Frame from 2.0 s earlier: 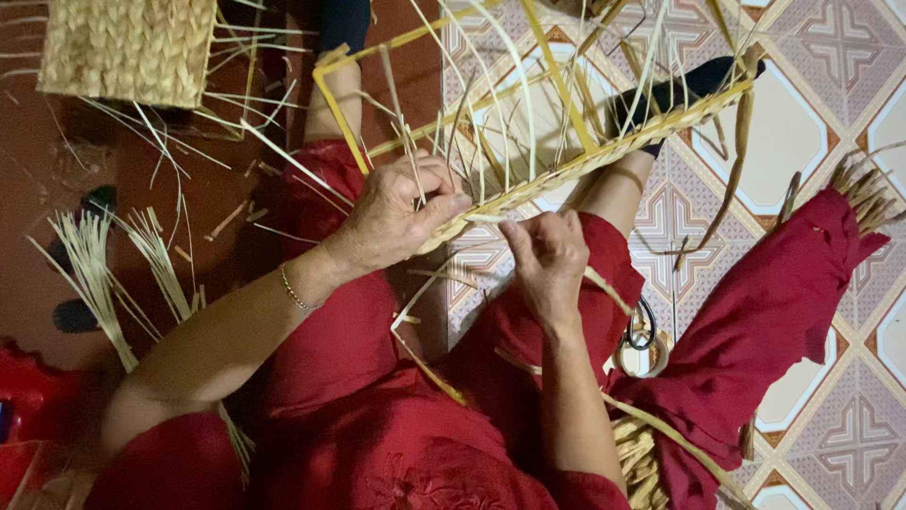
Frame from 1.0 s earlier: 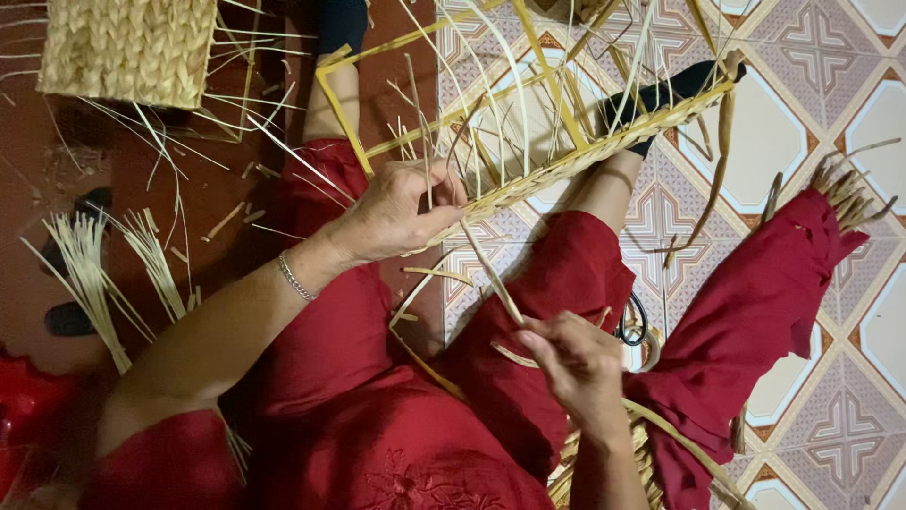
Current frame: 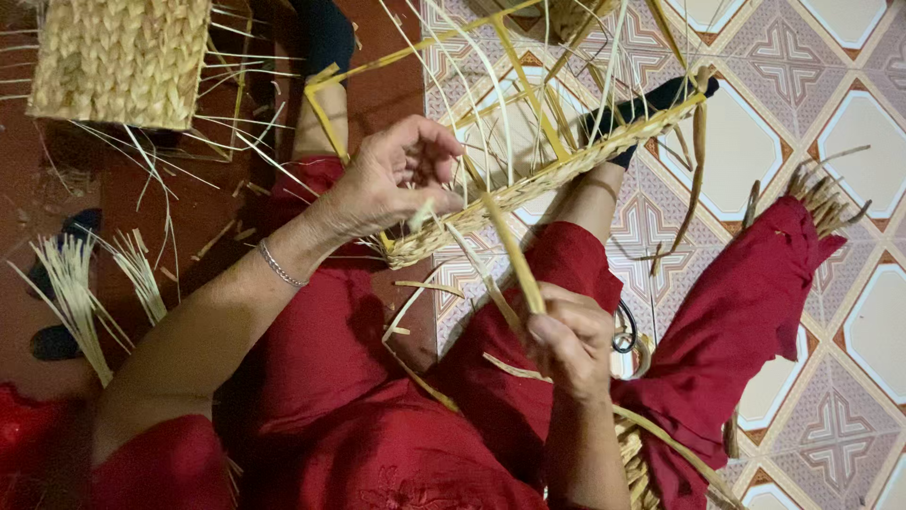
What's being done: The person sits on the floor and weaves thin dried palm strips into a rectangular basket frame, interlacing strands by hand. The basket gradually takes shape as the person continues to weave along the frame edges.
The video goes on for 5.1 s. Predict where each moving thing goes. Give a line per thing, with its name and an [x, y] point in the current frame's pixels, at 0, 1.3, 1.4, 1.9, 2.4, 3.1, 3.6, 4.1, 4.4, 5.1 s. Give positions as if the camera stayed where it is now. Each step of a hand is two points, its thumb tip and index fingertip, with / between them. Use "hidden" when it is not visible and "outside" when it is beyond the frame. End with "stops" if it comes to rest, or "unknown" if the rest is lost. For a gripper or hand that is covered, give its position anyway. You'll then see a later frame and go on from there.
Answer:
long flat dried palm strip: [529, 300] [479, 123] [476, 128] [447, 133] [491, 261] [537, 273] [501, 257] [502, 264] [528, 263] [587, 302]
left hand: [456, 207]/[457, 157] [455, 216]/[452, 195] [455, 219]/[453, 200] [449, 214]/[454, 198] [447, 216]/[453, 203] [411, 227]/[458, 195] [439, 235]/[441, 176] [438, 233]/[448, 190] [439, 233]/[445, 209] [440, 237]/[451, 208]
right hand: [537, 320]/[545, 348] [463, 232]/[467, 226] [460, 233]/[473, 224] [452, 233]/[461, 229] [528, 289]/[535, 287] [583, 303]/[590, 294] [471, 240]/[481, 238] [469, 242]/[485, 248] [509, 253]/[524, 258] [692, 349]/[673, 340]

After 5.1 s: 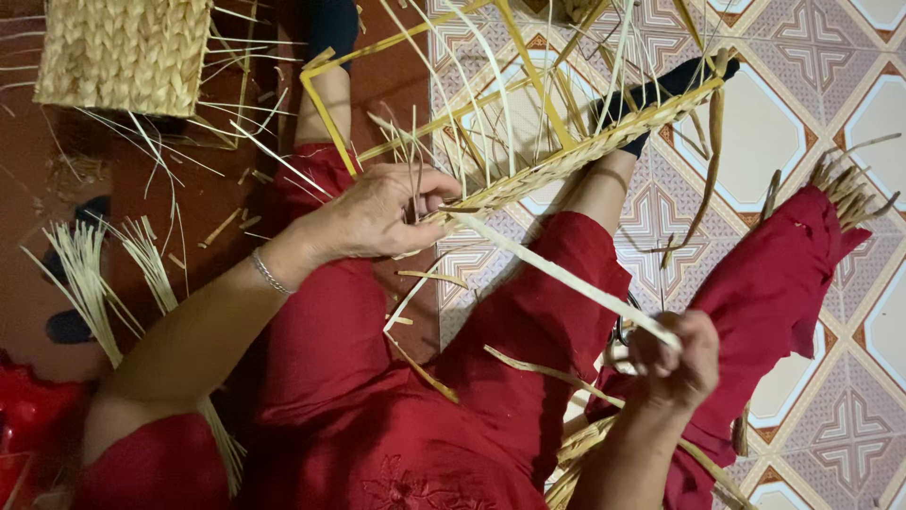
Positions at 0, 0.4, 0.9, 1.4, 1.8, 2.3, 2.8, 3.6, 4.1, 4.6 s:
long flat dried palm strip: [595, 295] [683, 293] [693, 325] [662, 346] [524, 329] [528, 297] [419, 168] [442, 146] [462, 156] [455, 218]
left hand: [444, 226]/[455, 197] [395, 198]/[447, 177] [432, 181]/[451, 173] [428, 175]/[445, 175] [450, 183]/[458, 159] [460, 178]/[462, 178] [448, 194]/[441, 179] [447, 206]/[448, 194] [455, 211]/[452, 199] [451, 203]/[451, 189]
right hand: [702, 345]/[683, 335] [707, 372]/[781, 328] [789, 367]/[772, 348] [817, 372]/[782, 359] [566, 278]/[547, 308] [509, 235]/[503, 246] [459, 244]/[450, 227] [457, 225]/[472, 215] [461, 231]/[471, 217] [514, 270]/[526, 271]

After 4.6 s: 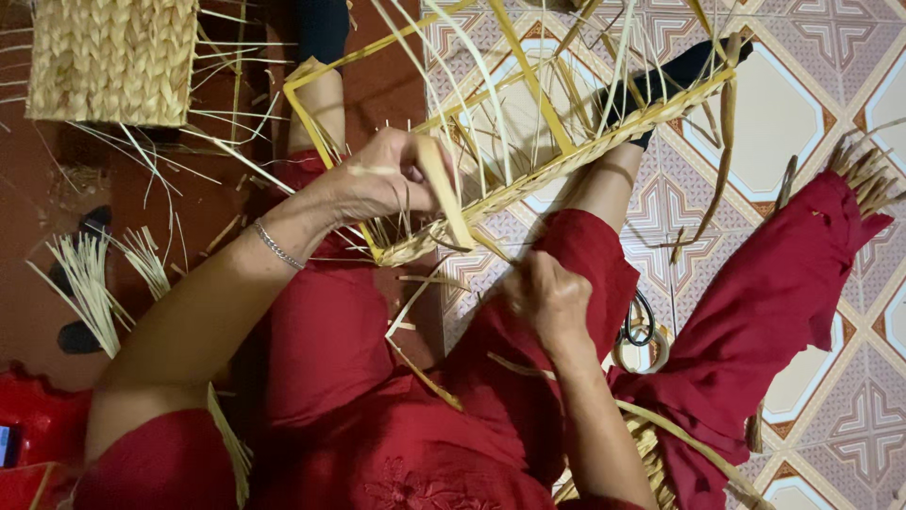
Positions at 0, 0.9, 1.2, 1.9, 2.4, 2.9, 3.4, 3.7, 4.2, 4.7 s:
long flat dried palm strip: [456, 220] [529, 270] [521, 261] [524, 226] [537, 254] [609, 307] [614, 350] [510, 280] [485, 286] [407, 172]
left hand: [451, 206]/[450, 191] [434, 212]/[454, 194] [371, 231]/[434, 159] [434, 235]/[440, 219] [436, 217]/[432, 217] [432, 227]/[442, 210] [416, 180]/[438, 158] [434, 184]/[433, 149] [450, 180]/[452, 175] [454, 194]/[449, 172]
right hand: [518, 269]/[531, 270] [620, 296]/[624, 284] [473, 237]/[481, 228] [527, 228]/[539, 236] [539, 255]/[543, 262] [678, 394]/[662, 357] [718, 342]/[689, 349] [523, 268]/[518, 275] [514, 217]/[495, 214] [472, 216]/[485, 214]

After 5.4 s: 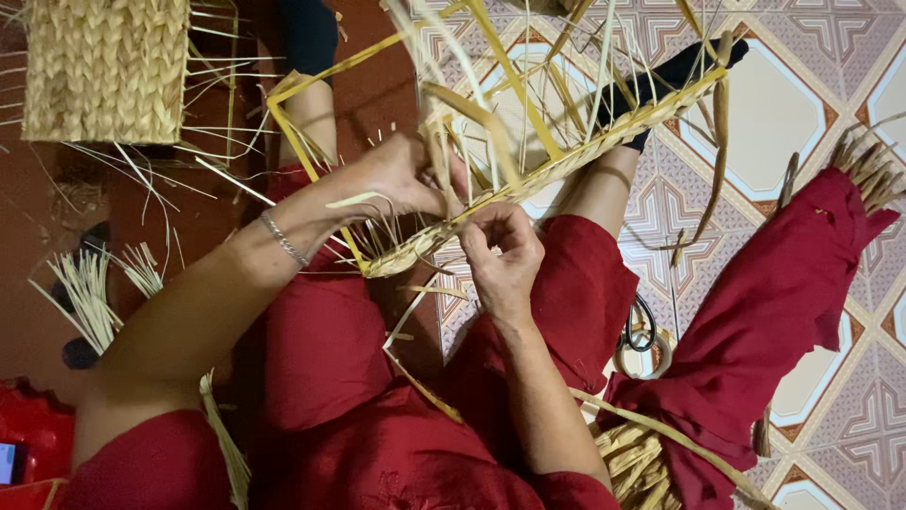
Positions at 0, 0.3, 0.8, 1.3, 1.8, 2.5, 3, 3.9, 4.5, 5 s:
long flat dried palm strip: [467, 111] [447, 119] [439, 212] [554, 255] [533, 241] [527, 268] [589, 330] [503, 249] [443, 182] [460, 139]
left hand: [454, 219]/[455, 196] [451, 215]/[449, 196] [435, 180]/[441, 189] [443, 230]/[455, 218] [459, 213]/[466, 208] [454, 212]/[455, 216] [450, 172]/[472, 172] [457, 200]/[458, 193] [459, 210]/[460, 190] [468, 211]/[463, 178]
right hand: [467, 225]/[476, 220] [461, 233]/[477, 222] [527, 253]/[530, 256] [629, 276]/[638, 285] [530, 253]/[534, 225] [519, 265]/[525, 267] [642, 383]/[627, 378] [533, 250]/[530, 273] [467, 251]/[464, 234] [476, 219]/[485, 222]

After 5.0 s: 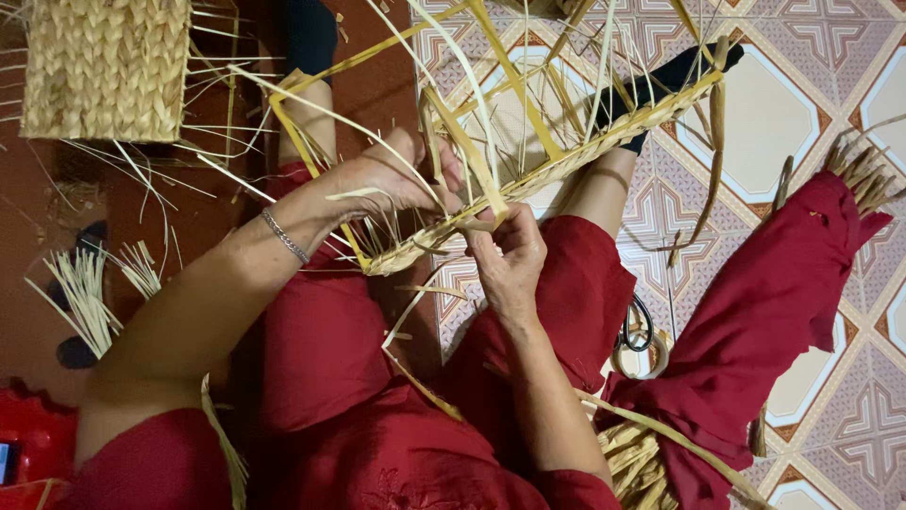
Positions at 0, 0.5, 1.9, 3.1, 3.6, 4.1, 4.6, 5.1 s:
long flat dried palm strip: [460, 139] [449, 146] [533, 258] [596, 282] [602, 326] [497, 224] [477, 169] [465, 112]
left hand: [467, 210]/[463, 178] [451, 214]/[463, 192] [451, 232]/[451, 209] [433, 211]/[458, 206] [456, 184]/[457, 170] [454, 194]/[452, 162] [443, 160]/[438, 149] [480, 186]/[479, 163]
right hand: [475, 219]/[484, 222] [468, 219]/[480, 217] [539, 284]/[550, 252] [634, 320]/[629, 306] [692, 289]/[637, 277] [502, 222]/[494, 258] [564, 203]/[543, 196] [487, 209]/[500, 204]

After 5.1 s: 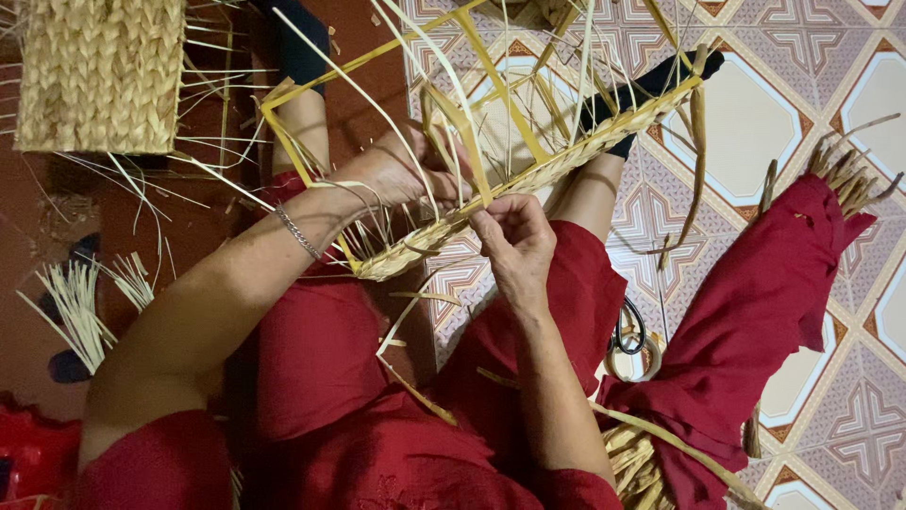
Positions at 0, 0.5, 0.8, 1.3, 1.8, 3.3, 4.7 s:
long flat dried palm strip: [456, 120] [484, 122] [444, 134] [449, 128] [443, 127] [552, 259] [532, 245]
left hand: [471, 193]/[471, 170] [470, 207]/[463, 187] [465, 200]/[469, 191] [467, 201]/[469, 188] [465, 201]/[458, 168] [446, 210]/[473, 209] [473, 226]/[474, 206]
right hand: [479, 216]/[491, 210] [479, 213]/[496, 214] [476, 213]/[488, 209] [477, 214]/[487, 208] [475, 212]/[488, 212] [602, 282]/[603, 286] [513, 236]/[522, 241]

